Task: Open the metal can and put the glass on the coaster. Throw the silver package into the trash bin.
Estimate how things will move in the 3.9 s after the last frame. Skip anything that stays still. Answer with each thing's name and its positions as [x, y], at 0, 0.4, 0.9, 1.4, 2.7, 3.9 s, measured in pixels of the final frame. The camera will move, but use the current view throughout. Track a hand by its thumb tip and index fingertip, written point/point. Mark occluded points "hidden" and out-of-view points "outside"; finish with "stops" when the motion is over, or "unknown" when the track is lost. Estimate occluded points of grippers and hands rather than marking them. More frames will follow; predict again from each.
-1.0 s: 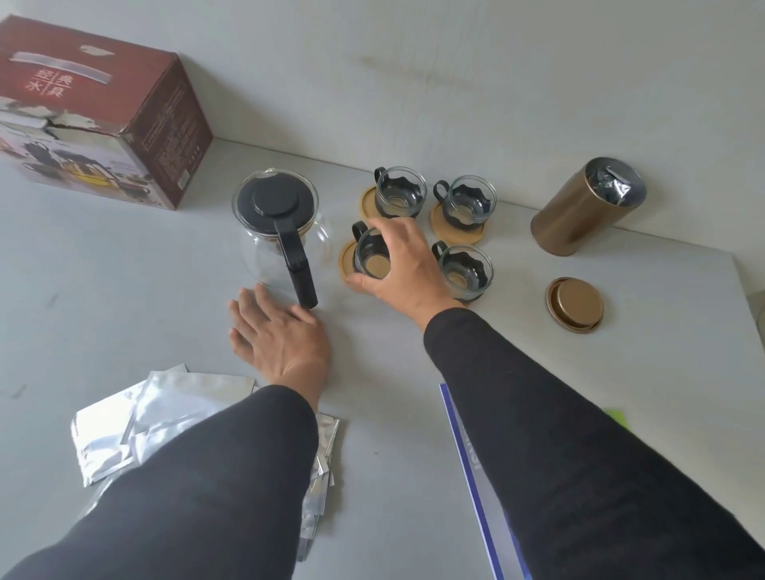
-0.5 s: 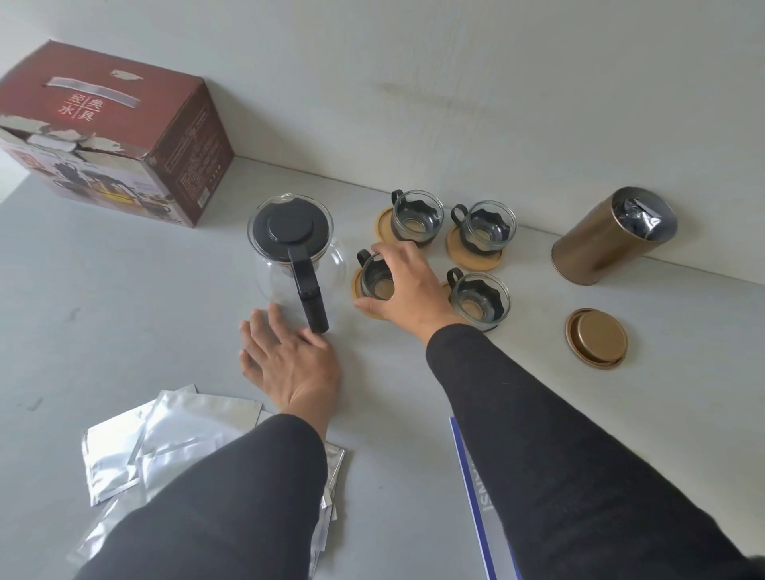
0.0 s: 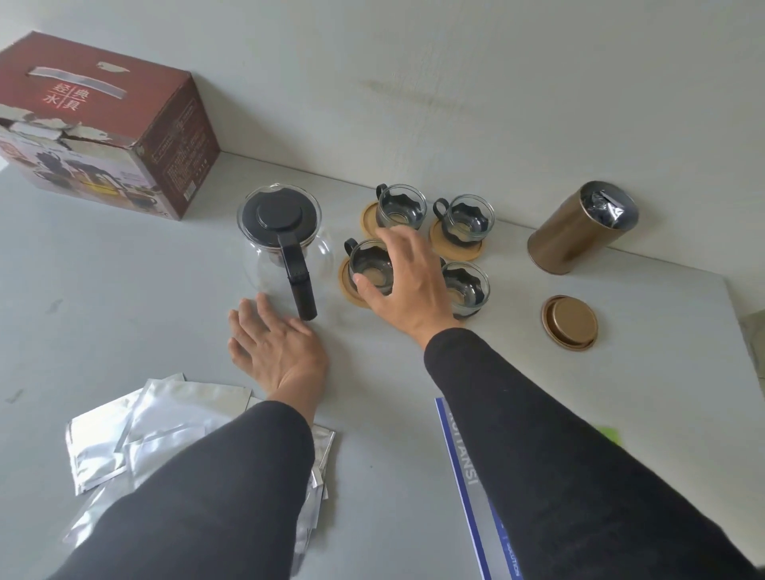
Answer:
bunch of silver foil packages: [197, 428] [197, 428] [197, 428] [228, 454] outside outside
left hand: [285, 321]/[255, 296] [277, 335]/[259, 310] [121, 439]/[67, 419] [210, 486]/[196, 421] outside/[531, 558] outside
right hand: [358, 274]/[381, 235] [358, 363]/[395, 326] [264, 472]/[341, 431] [189, 467]/[283, 415] outside outside

